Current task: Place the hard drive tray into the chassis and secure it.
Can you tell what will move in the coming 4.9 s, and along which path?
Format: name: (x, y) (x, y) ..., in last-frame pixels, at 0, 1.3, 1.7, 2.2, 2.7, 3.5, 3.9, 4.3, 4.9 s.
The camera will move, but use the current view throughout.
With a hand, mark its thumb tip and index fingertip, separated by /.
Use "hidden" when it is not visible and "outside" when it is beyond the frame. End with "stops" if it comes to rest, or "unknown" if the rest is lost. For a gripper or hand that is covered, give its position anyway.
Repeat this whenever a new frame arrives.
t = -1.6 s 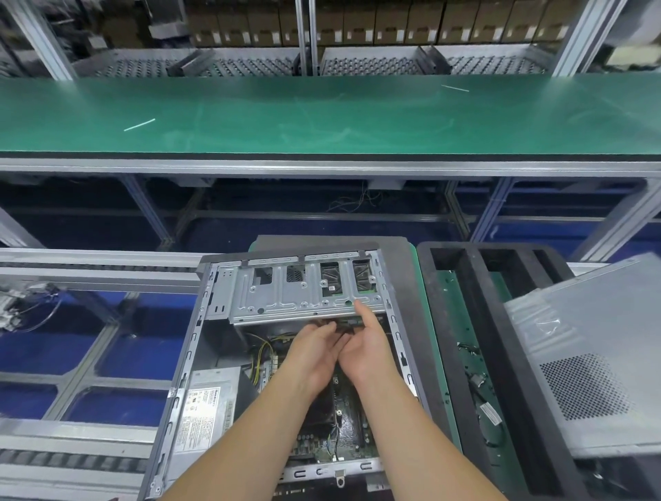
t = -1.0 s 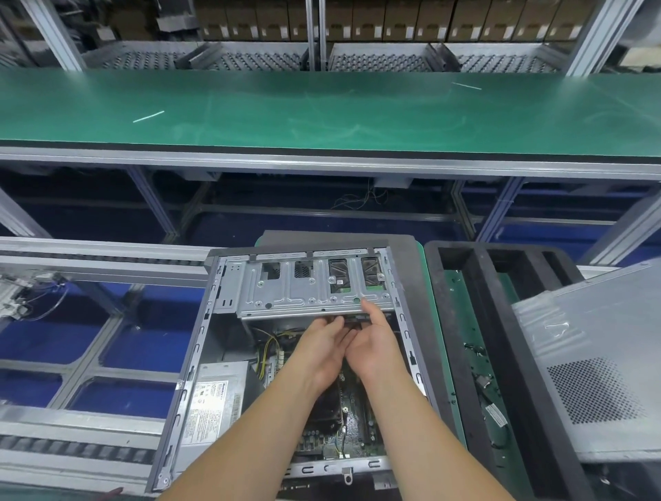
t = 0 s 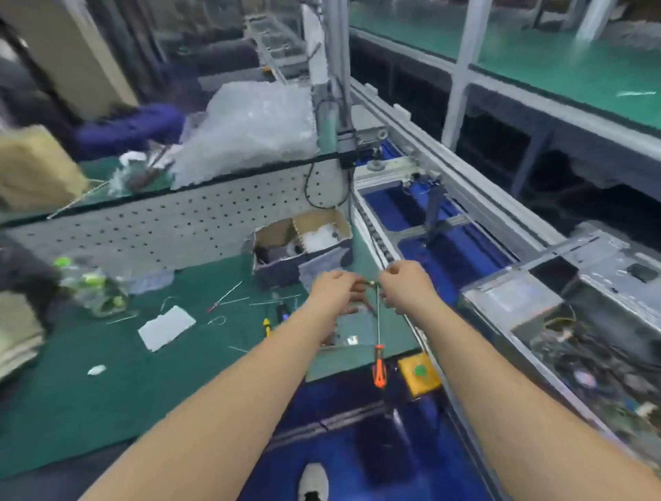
black corded electric screwdriver: hidden (379, 294) outside outside outside outside outside outside outside
left hand: (358, 280)/(365, 281) (371, 246)/(373, 258) outside outside outside outside outside outside outside
right hand: (379, 278)/(382, 290) (362, 283)/(376, 283) outside outside outside outside outside outside outside

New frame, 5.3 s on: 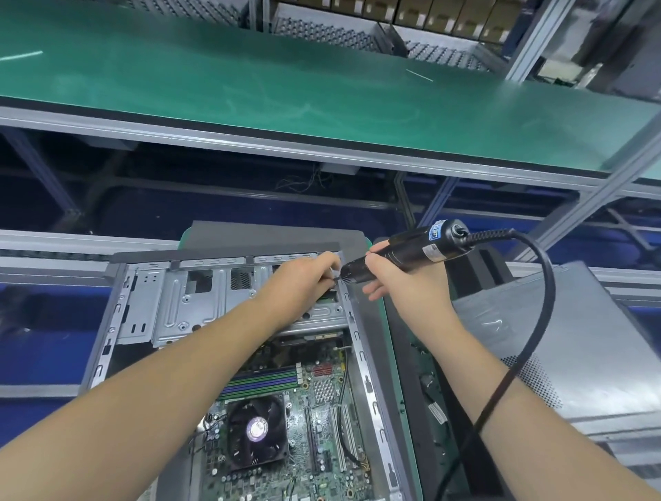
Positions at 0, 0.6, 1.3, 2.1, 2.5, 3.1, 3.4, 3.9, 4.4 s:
black corded electric screwdriver: (406, 250) (408, 247) (410, 246) (394, 245) (400, 245) (389, 250) (401, 251) (415, 251) (410, 235)
left hand: (329, 279)/(333, 273) (329, 276)/(333, 277) (333, 280)/(333, 281) (327, 275)/(328, 288) (329, 276)/(331, 286) (326, 277)/(325, 290) (325, 284)/(333, 288) (336, 284)/(333, 285) (335, 274)/(333, 274)
right hand: (372, 257)/(374, 252) (372, 253)/(371, 250) (375, 252)/(376, 250) (360, 258)/(361, 255) (364, 257)/(365, 255) (356, 264)/(355, 257) (366, 260)/(368, 256) (379, 252)/(380, 252) (374, 241)/(376, 243)

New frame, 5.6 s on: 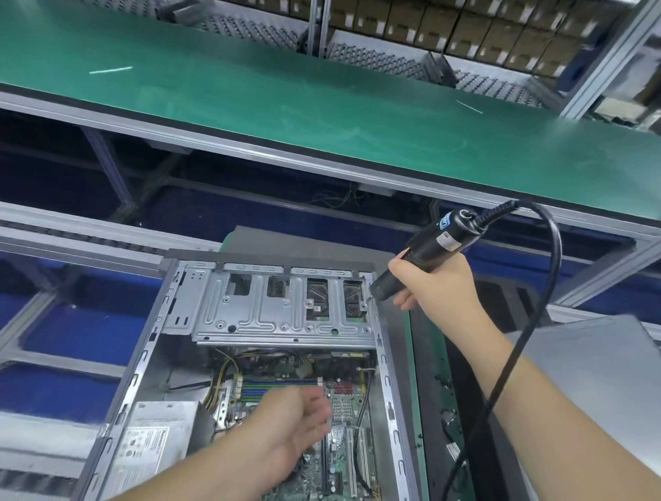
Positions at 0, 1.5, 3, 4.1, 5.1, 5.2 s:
black corded electric screwdriver: (429, 252) (423, 253) (412, 240) (404, 234) (412, 238) (411, 238)
left hand: (313, 410)/(325, 403) (313, 334)/(339, 320) (315, 331)/(338, 320) (317, 324)/(340, 317) (316, 333)/(336, 321) (318, 333)/(337, 319)
right hand: (395, 263)/(394, 267) (391, 264)/(392, 268) (376, 238)/(393, 215) (377, 233)/(380, 229) (386, 230)/(387, 229) (384, 232)/(385, 227)

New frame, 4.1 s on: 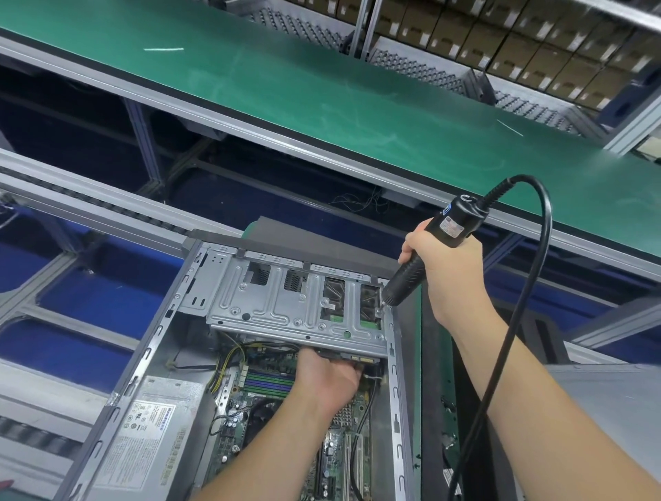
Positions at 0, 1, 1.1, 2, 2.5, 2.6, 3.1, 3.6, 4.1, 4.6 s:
black corded electric screwdriver: (436, 247) (446, 253) (444, 252) (438, 253) (433, 249) (433, 249) (421, 249) (427, 250) (476, 209) (540, 284)
left hand: (330, 325)/(354, 321) (328, 334)/(349, 325) (329, 334)/(350, 323) (330, 320)/(356, 320) (329, 319)/(357, 320) (329, 318)/(356, 319) (331, 322)/(356, 321) (330, 326)/(354, 325) (319, 355)/(339, 354) (438, 358)/(423, 364)
right hand: (408, 242)/(412, 238) (419, 241)/(421, 239) (417, 242)/(420, 237) (411, 245)/(413, 237) (406, 242)/(407, 233) (406, 241)/(408, 232) (392, 248)/(393, 245) (399, 254)/(402, 249) (437, 204)/(451, 188) (506, 270)/(519, 262)

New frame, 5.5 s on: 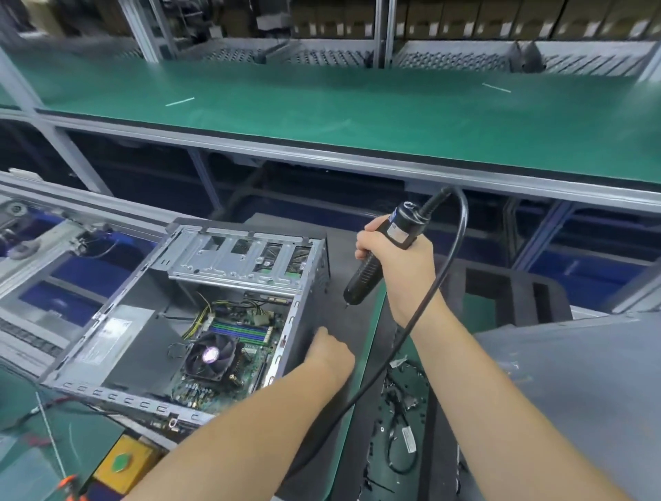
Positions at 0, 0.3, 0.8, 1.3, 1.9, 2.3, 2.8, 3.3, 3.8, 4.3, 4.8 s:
black corded electric screwdriver: (386, 251) (376, 246) (339, 241) (439, 247) (498, 281) (507, 297) (524, 293) (390, 199) (235, 171) (215, 163) (238, 168)
small silver screw: hidden hidden hidden hidden hidden hidden hidden (326, 244) (241, 232) (232, 229) (185, 214)
left hand: (328, 363)/(332, 357) (354, 344)/(341, 344) (328, 340)/(337, 338) (339, 310)/(350, 309) (410, 351)/(419, 356) (431, 361)/(423, 358) (429, 342)/(429, 346) (321, 240)/(329, 240) (233, 237)/(244, 239) (229, 230)/(237, 232) (206, 276)/(232, 309)
right hand: (361, 238)/(366, 232) (350, 231)/(357, 223) (323, 222)/(336, 217) (421, 224)/(435, 220) (478, 264)/(489, 260) (486, 282)/(498, 275) (503, 274)/(517, 270) (377, 177)/(389, 169) (229, 154)/(227, 142) (208, 145)/(203, 134) (229, 152)/(226, 145)

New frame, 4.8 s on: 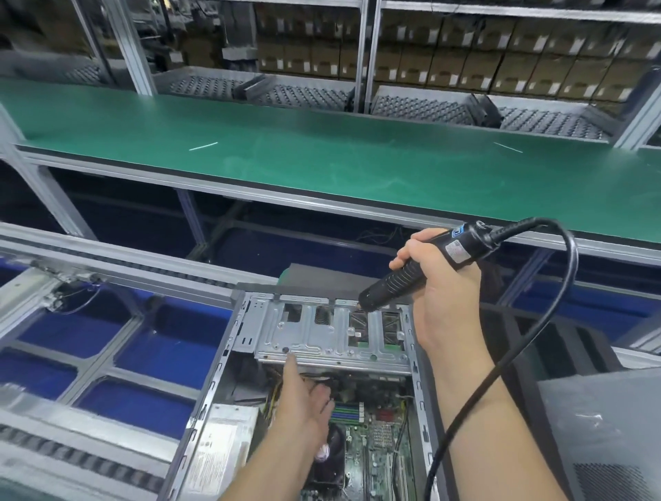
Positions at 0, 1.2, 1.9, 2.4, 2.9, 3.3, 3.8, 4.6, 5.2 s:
black corded electric screwdriver: (428, 265) (385, 272) (377, 269) (381, 272) (379, 271) (365, 267) (359, 262) (531, 292) (613, 358)
small silver screw: (356, 312) (343, 327) (343, 327) (344, 326) (343, 326) (337, 323) (338, 323) hidden hidden
left hand: (299, 353)/(314, 383) (331, 331)/(344, 342) (330, 331)/(343, 340) (331, 332)/(344, 343) (333, 331)/(346, 341) (329, 330)/(343, 340) (327, 328)/(342, 336) (392, 335)/(389, 359) (431, 465)/(425, 439)
right hand: (408, 246)/(413, 240) (362, 266)/(364, 263) (356, 270)/(358, 263) (358, 270)/(361, 264) (356, 270)/(358, 260) (345, 270)/(348, 272) (337, 265)/(336, 257) (501, 276)/(516, 272) (586, 338)/(606, 340)

